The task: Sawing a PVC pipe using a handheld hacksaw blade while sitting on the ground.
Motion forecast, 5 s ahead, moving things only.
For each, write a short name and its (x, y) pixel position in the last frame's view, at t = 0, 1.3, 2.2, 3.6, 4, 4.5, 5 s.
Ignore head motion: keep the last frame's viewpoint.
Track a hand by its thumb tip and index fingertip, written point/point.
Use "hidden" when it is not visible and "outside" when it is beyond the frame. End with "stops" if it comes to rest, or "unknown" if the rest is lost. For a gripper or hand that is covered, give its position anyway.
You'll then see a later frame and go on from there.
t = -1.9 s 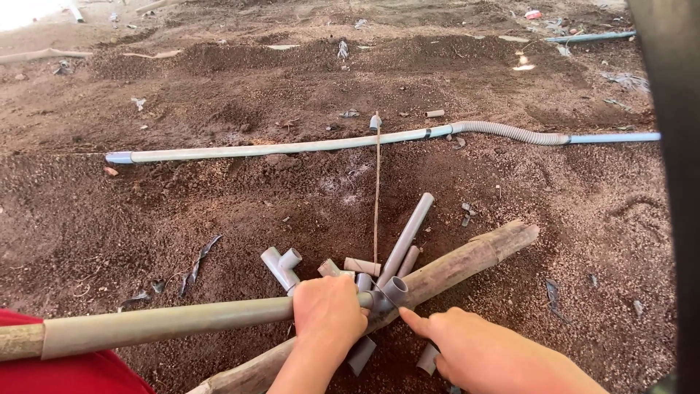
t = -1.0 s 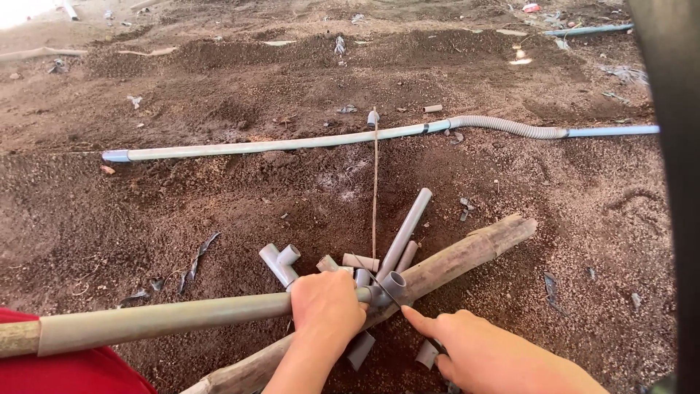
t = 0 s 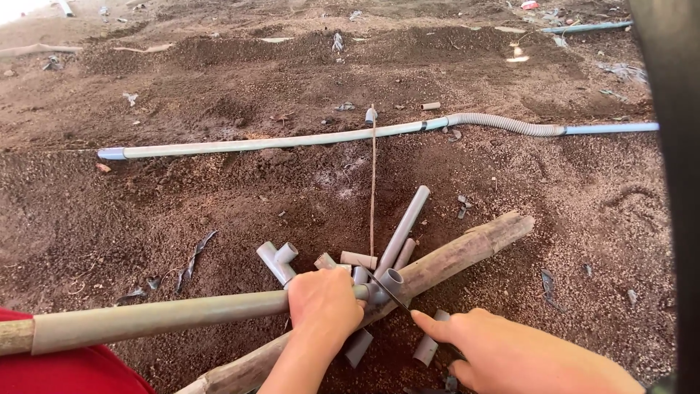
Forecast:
hacksaw blade: (388, 292) (384, 287) (381, 284) (376, 284) (384, 289) (383, 291) (375, 281)
right hand: (468, 370)/(421, 322) (452, 361)/(408, 316) (455, 355)/(407, 315) (450, 362)/(404, 317) (457, 366)/(410, 317) (466, 365)/(416, 318) (440, 355)/(398, 311)

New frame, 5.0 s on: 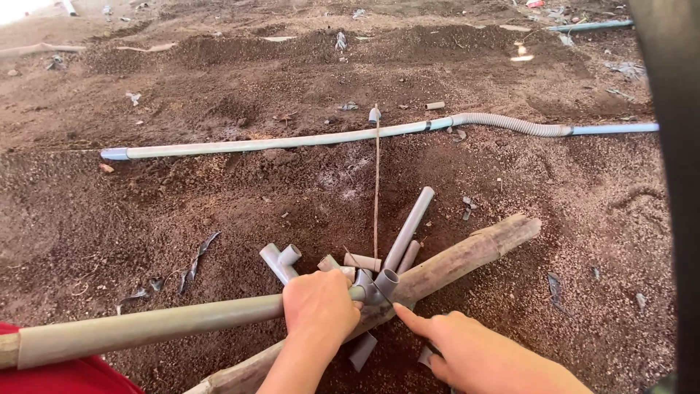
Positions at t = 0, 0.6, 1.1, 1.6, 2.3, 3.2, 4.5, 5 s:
long grey PVC pipe with tee fitting: (206, 316) (211, 316) (210, 315) (220, 319) (221, 312) (211, 312) (220, 313) (220, 314)
hacksaw blade: (373, 282) (377, 283) (380, 291) (385, 290) (395, 298) (392, 293) (384, 285) (389, 291)
left hand: (354, 302)/(336, 301) (357, 303)/(338, 303) (358, 303)/(337, 304) (368, 313)/(341, 311) (362, 306)/(346, 307) (356, 300)/(340, 305) (362, 306)/(346, 310) (362, 306)/(342, 306)
right hand: (439, 358)/(396, 313) (451, 358)/(401, 313) (459, 371)/(405, 319) (462, 362)/(408, 315) (469, 380)/(427, 331) (475, 373)/(425, 326) (468, 360)/(411, 315) (468, 367)/(414, 320)

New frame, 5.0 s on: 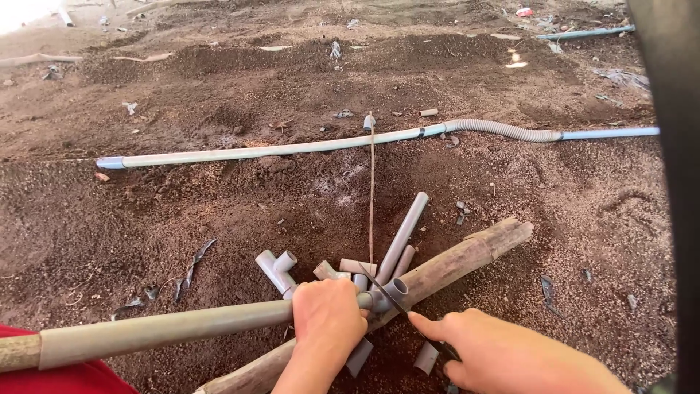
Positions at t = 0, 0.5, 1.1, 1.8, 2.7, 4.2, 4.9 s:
right hand: (466, 368)/(412, 323) (478, 366)/(423, 323) (488, 360)/(427, 324) (463, 366)/(408, 321) (446, 378)/(446, 357) (420, 349)/(433, 345) (417, 341)/(434, 346)

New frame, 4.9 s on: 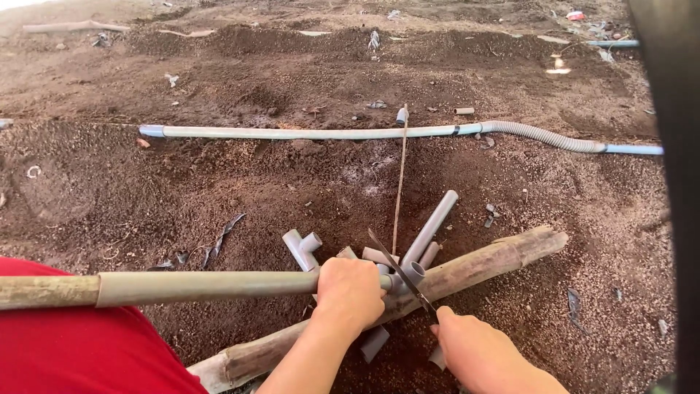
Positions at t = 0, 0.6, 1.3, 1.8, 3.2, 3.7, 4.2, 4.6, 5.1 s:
long grey PVC pipe with tee fitting: (254, 283) (265, 282) (220, 316) (206, 349) (191, 358) (189, 356) (183, 356) (188, 351) (191, 357)
hacksaw blade: (402, 275) (403, 276) (366, 298) (360, 314) (363, 292) (364, 291) (366, 290) (361, 287) (362, 285)
left hand: (374, 293)/(358, 296) (375, 295)/(345, 287) (322, 311)/(314, 314) (333, 333)/(305, 335) (343, 315)/(317, 328) (345, 318)/(318, 327) (336, 319)/(317, 325) (338, 319)/(319, 320) (333, 325)/(323, 325)
right hand: (436, 333)/(452, 340) (434, 336)/(444, 338) (393, 357)/(401, 358) (374, 354)/(388, 357) (408, 347)/(417, 343) (405, 347)/(419, 343) (419, 346)/(433, 345) (410, 335)/(421, 330) (412, 335)/(424, 330)

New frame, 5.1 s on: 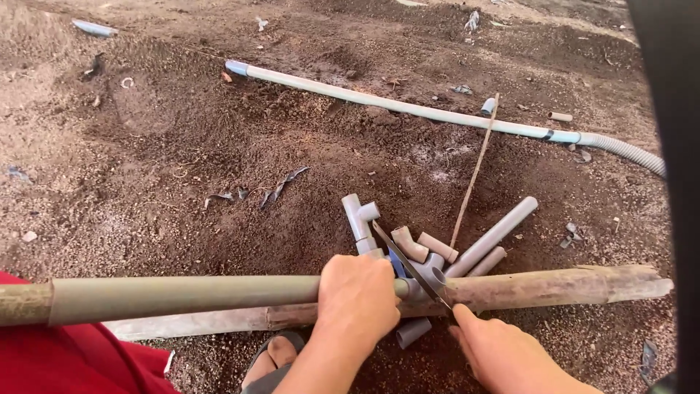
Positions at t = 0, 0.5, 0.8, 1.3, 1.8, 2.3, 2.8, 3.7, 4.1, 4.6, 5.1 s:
long grey PVC pipe with tee fitting: (241, 291) (242, 290) (250, 292) (256, 288) (258, 289) (252, 286) (247, 287) stops
hacksaw blade: (411, 269) (442, 305) (418, 277) (439, 298) (432, 294) (436, 298) (433, 293) (426, 288) (421, 279) stops
left hand: (382, 300)/(371, 297) (392, 300)/(373, 299) (394, 303)/(378, 303) (390, 299)/(377, 297) (389, 302)/(376, 302) (390, 301)/(373, 301) (393, 299)/(373, 297) (392, 294)/(372, 296) (392, 298)/(376, 298) (399, 298)/(378, 296) (400, 293)/(379, 293)
right hand: (456, 334)/(468, 333) (505, 386)/(500, 369) (461, 344)/(476, 345) (480, 358)/(491, 349) (475, 371)/(484, 366) (482, 376)/(495, 373) (477, 365)/(493, 369) (467, 363)/(482, 361) (465, 356)/(478, 355) (474, 358)/(483, 358) (477, 351)/(484, 359)

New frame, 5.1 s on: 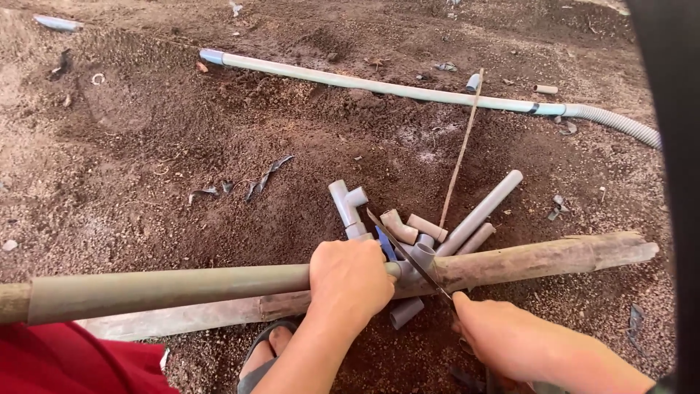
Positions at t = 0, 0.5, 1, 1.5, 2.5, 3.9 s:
long grey PVC pipe with tee fitting: (227, 282) (226, 282) (222, 283) (225, 282) (217, 279) (228, 260)
hacksaw blade: (409, 257) (411, 260) (413, 268) (423, 277) (421, 276) (415, 286)
right hand: (465, 328)/(472, 335) (460, 329)/(470, 336) (468, 342)/(473, 341) (475, 356)/(481, 346) (466, 352)/(483, 349) (460, 338)/(462, 369)

